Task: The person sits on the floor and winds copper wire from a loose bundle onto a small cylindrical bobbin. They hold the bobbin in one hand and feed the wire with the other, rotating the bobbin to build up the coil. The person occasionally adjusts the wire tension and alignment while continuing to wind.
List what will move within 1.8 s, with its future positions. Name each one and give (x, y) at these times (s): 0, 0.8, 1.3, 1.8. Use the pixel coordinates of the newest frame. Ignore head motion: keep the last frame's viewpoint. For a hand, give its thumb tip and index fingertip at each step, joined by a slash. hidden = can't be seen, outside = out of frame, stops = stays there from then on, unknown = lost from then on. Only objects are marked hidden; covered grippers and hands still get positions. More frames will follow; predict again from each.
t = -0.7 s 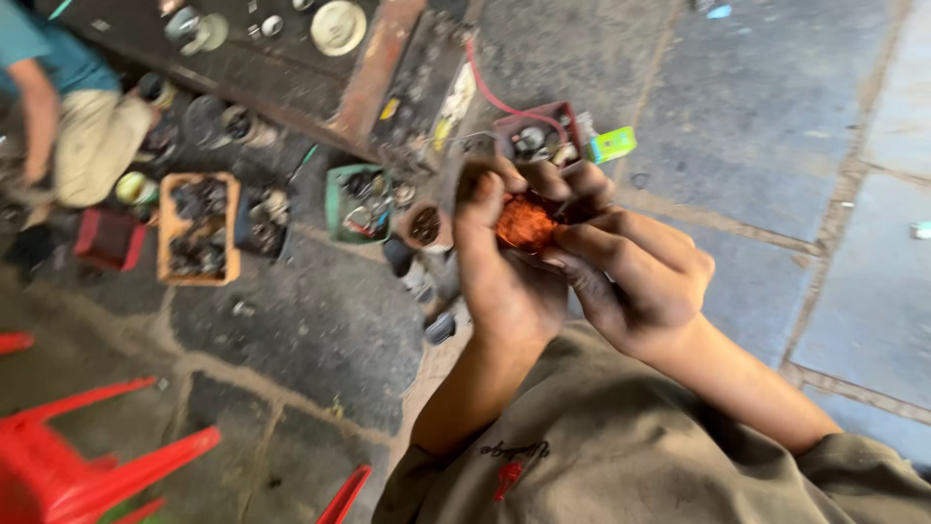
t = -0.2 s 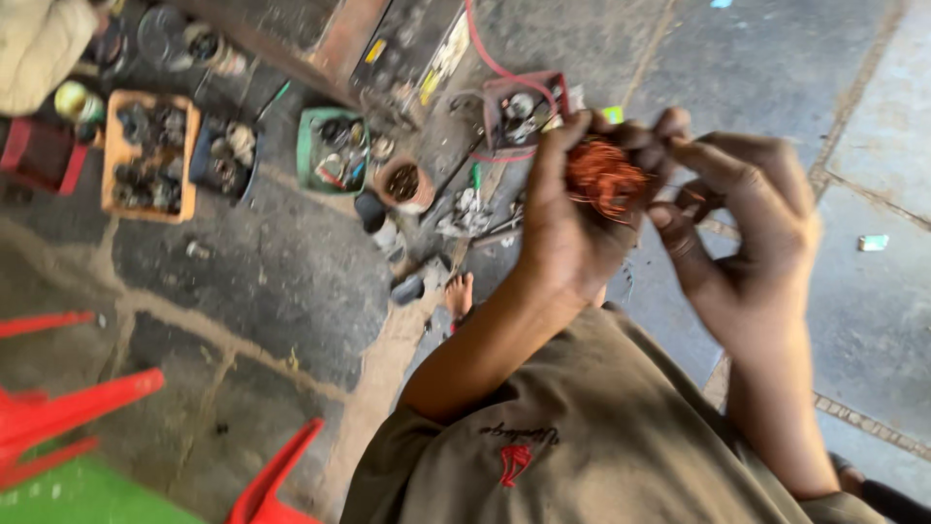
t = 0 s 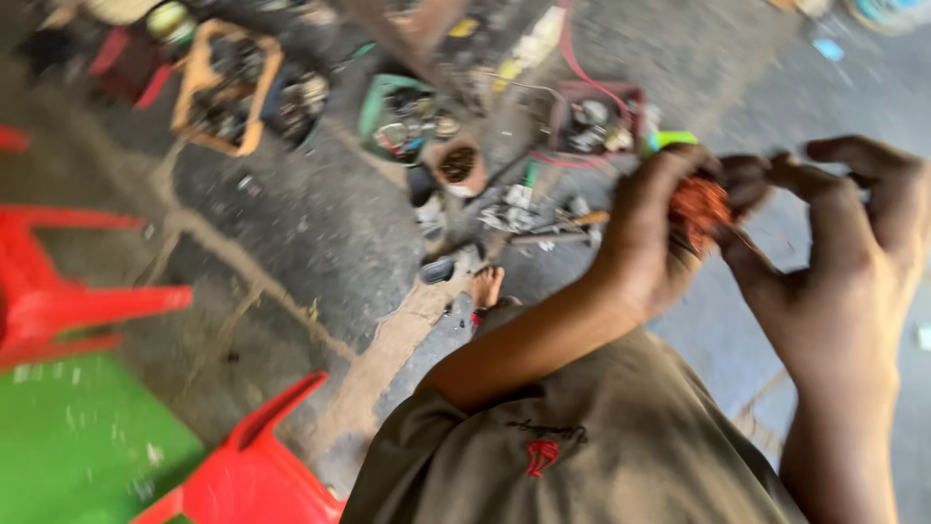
bundle of copper wire: (700, 211) (701, 204) (684, 268) (727, 392)
left hand: (687, 148)/(707, 168) (732, 166)/(719, 161) (727, 266)/(738, 213) (698, 425)/(711, 426)
right hand: (730, 233)/(784, 165) (693, 206)/(695, 181) (665, 281)/(719, 209) (723, 409)/(834, 394)

